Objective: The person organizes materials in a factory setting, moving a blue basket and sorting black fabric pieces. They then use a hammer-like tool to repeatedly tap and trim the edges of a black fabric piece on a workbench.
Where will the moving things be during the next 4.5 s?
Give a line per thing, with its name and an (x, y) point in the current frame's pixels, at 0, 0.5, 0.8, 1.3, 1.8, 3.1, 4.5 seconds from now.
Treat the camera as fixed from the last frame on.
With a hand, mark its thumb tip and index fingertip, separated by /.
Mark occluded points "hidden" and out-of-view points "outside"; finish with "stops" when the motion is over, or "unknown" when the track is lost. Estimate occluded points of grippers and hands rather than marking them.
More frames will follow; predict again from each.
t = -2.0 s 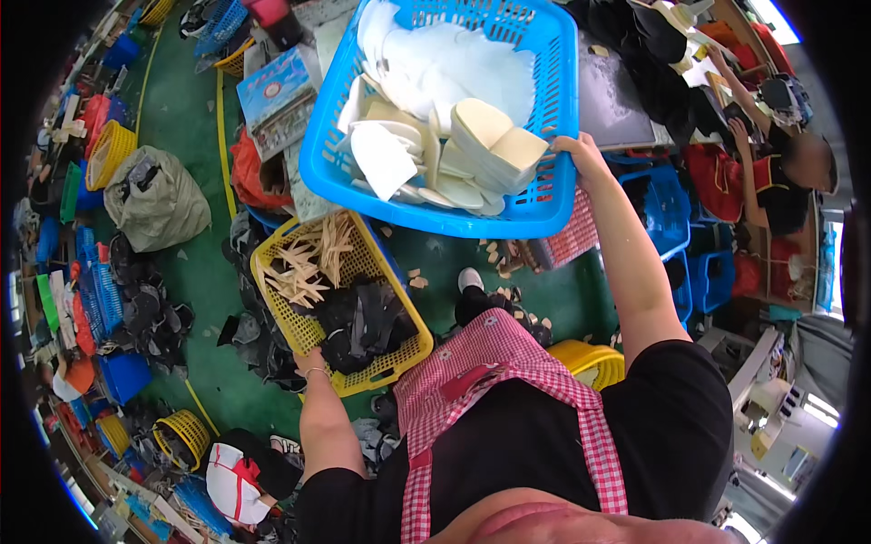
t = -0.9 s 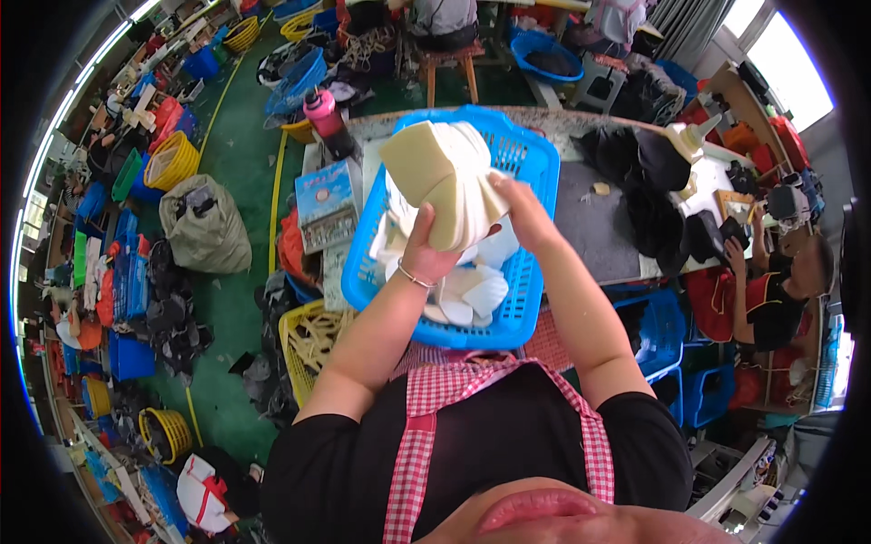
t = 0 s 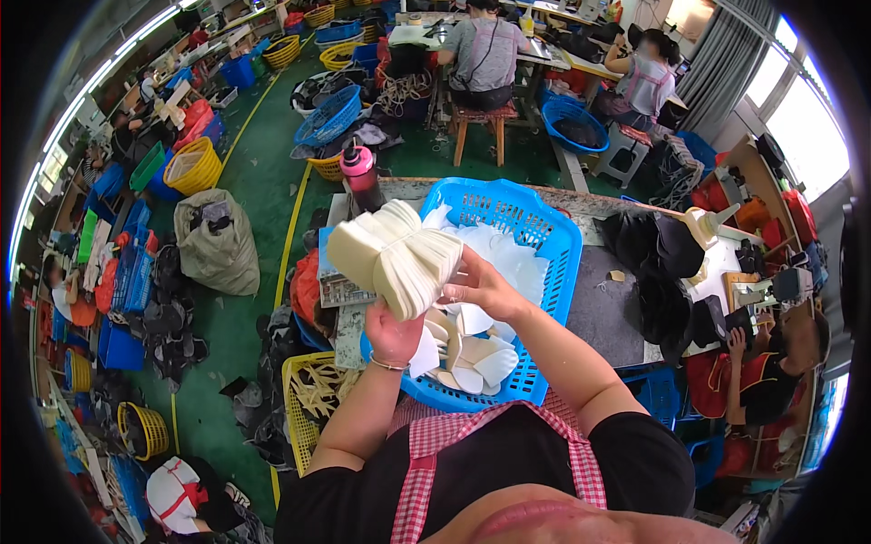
bundle of cream foam pieces: (395, 258) (378, 316) (377, 270) (355, 296) (347, 310) hidden hidden
left hand: (374, 297)/(396, 262) (369, 362)/(372, 325) (328, 333)/(340, 321) (297, 359)/(301, 365) (283, 362)/(286, 357) (320, 334)/(326, 320) (455, 484)/(441, 437)
right hand: (443, 289)/(436, 246) (422, 340)/(403, 289) (413, 289)/(410, 261) (384, 303)/(382, 287) (371, 312)/(372, 299) (413, 268)/(399, 258) (438, 441)/(446, 407)

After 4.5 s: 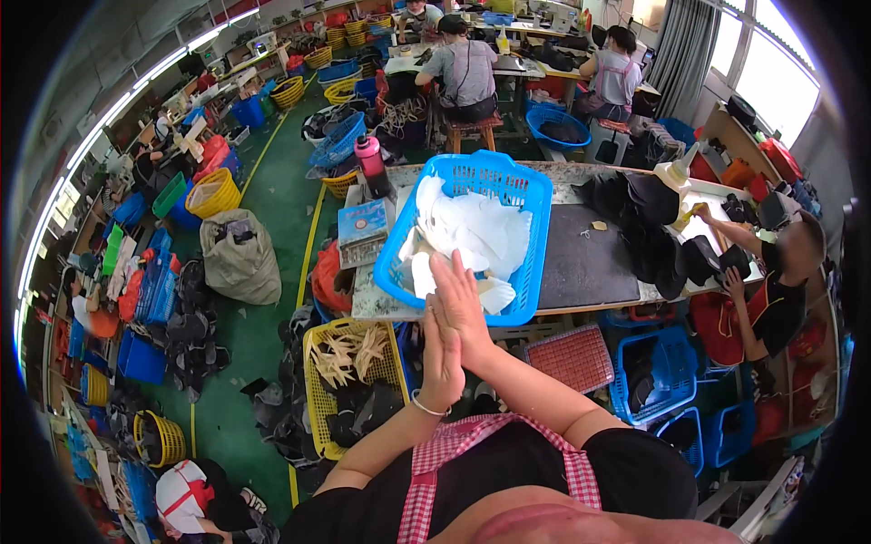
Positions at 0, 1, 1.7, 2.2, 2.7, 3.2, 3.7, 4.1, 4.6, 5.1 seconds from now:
left hand: (445, 330)/(431, 292) (462, 348)/(435, 324) (447, 360)/(469, 331) (407, 342)/(450, 323) (387, 331)/(416, 311) (416, 356)/(433, 333) (393, 337)/(430, 332) (443, 344)/(471, 332) (403, 319)/(430, 293) (450, 363)/(468, 345)
right hand: (431, 305)/(433, 262) (450, 392)/(447, 357) (452, 335)/(459, 340) (427, 363)/(434, 365) (439, 398)/(428, 378) (449, 356)/(433, 339) (421, 386)/(413, 394) (444, 353)/(453, 355) (476, 349)/(429, 339) (447, 355)/(434, 348)

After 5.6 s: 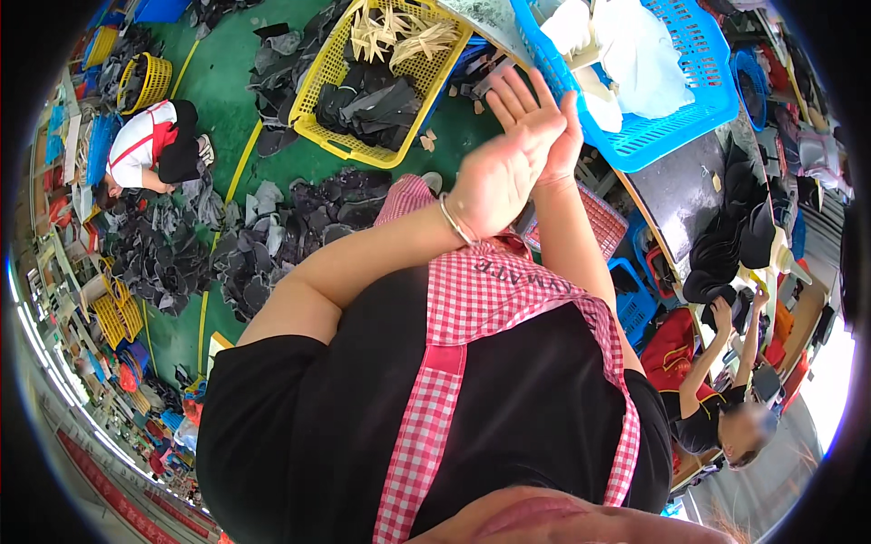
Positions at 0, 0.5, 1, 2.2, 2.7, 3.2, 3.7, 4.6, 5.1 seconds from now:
blue basket of white pieces: (626, 65) (626, 65) (626, 65) (626, 65) (626, 65) (626, 65) (620, 66) (335, 206) (390, 337)
left hand: (518, 127)/(558, 116) (508, 122)/(545, 98) (501, 176)/(521, 149) (476, 172)/(517, 112) (521, 113)/(530, 95) (529, 162)/(590, 193) (382, 244)/(375, 244) (459, 320)/(461, 313) (510, 347)/(509, 340)
right hand: (579, 92)/(527, 67) (610, 109)/(526, 57) (463, 131)/(468, 94) (503, 129)/(503, 125) (443, 152)/(461, 106) (600, 170)/(613, 166) (658, 151)/(661, 136) (416, 170)/(390, 154) (391, 304)/(375, 297)

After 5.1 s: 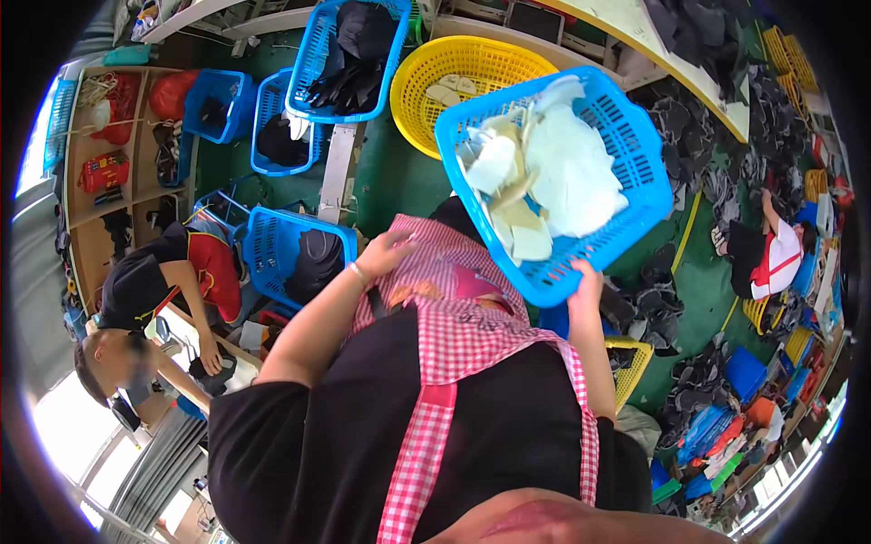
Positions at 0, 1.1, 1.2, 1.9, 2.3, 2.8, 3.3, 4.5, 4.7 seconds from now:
blue basket of white pieces: (551, 180) (489, 110) (499, 97) stops
yellow basket of strips: (626, 370) (626, 370) (626, 370) (626, 370) (626, 370) (626, 370) (585, 382) (664, 188) (649, 202)
blue basket of black fabric: (350, 57) (350, 57) (350, 57) (327, 67) (316, 147) (369, 313) (464, 351) (589, 381) (588, 384)
left hand: (410, 245)/(408, 233) (393, 320)/(397, 319) (392, 313)/(396, 313) (448, 298)/(451, 296) (466, 295)/(464, 296) (556, 290)/(558, 277) (579, 329)/(582, 326) (627, 154)/(624, 154) (580, 173)/(577, 171)
right hand: (570, 261)/(581, 243) (442, 133)/(443, 133) (427, 109)/(429, 110) (394, 63)/(397, 58) (385, 93)/(390, 97) (352, 217)/(350, 217) (402, 305)/(395, 304) (537, 374)/(536, 368) (541, 390)/(536, 372)

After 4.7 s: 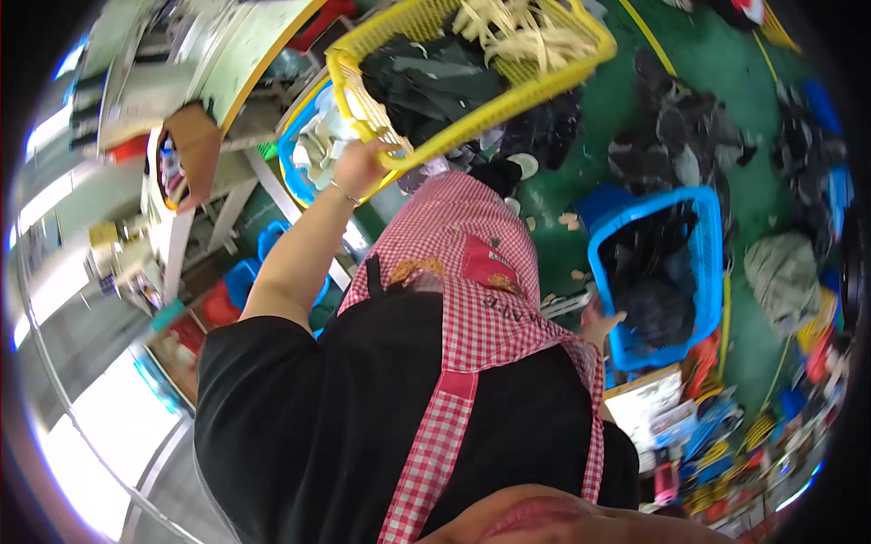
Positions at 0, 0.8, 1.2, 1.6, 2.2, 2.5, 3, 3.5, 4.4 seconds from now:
yellow basket of strips: (470, 71) (322, 190) (261, 230) (258, 204) (264, 172) (254, 180) stops
blue basket of black fabric: (657, 279) (675, 292) stops
left hand: (384, 139)/(391, 136) (342, 266)/(342, 256) (317, 281)/(317, 275) (303, 230)/(306, 228) (288, 181)/(301, 180) (279, 196)/(299, 185) (301, 145)/(320, 133) (645, 284)/(665, 277) (564, 257)/(572, 251)
right hand: (624, 312)/(610, 295) (394, 194)/(409, 179) (300, 207)/(301, 195) (279, 173)/(278, 165) (288, 160)/(288, 150) (292, 224)/(297, 230) (300, 187)/(307, 171) (563, 373)/(629, 326) (446, 329)/(448, 320)

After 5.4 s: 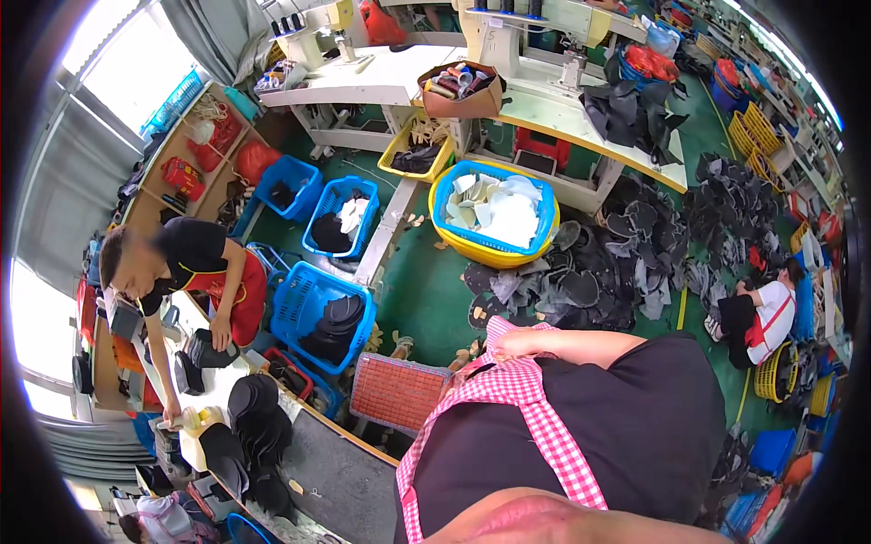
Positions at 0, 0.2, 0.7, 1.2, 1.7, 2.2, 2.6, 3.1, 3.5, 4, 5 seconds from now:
stool with red woven seat: (399, 394) (399, 394) (399, 394) (399, 394) (399, 394) (387, 369) (409, 341) hidden hidden hidden hidden
left hand: (434, 428)/(431, 429) (441, 430)/(438, 431) (440, 426)/(439, 428) (528, 420)/(529, 416) (549, 425)/(547, 419) (504, 471)/(505, 472) (415, 506)/(407, 519) (399, 509)/(392, 521) (317, 478)/(310, 485) (260, 472)/(269, 465) (262, 439)/(259, 434)
right hand: (493, 357)/(499, 356) (485, 352)/(490, 350) (479, 340)/(482, 339) (479, 349)/(470, 353) (450, 411)/(453, 405) (384, 365)/(364, 363) (398, 377)/(387, 369) (393, 378)/(390, 371) (294, 375)/(297, 371) (245, 419)/(236, 407) (249, 414)/(243, 417)

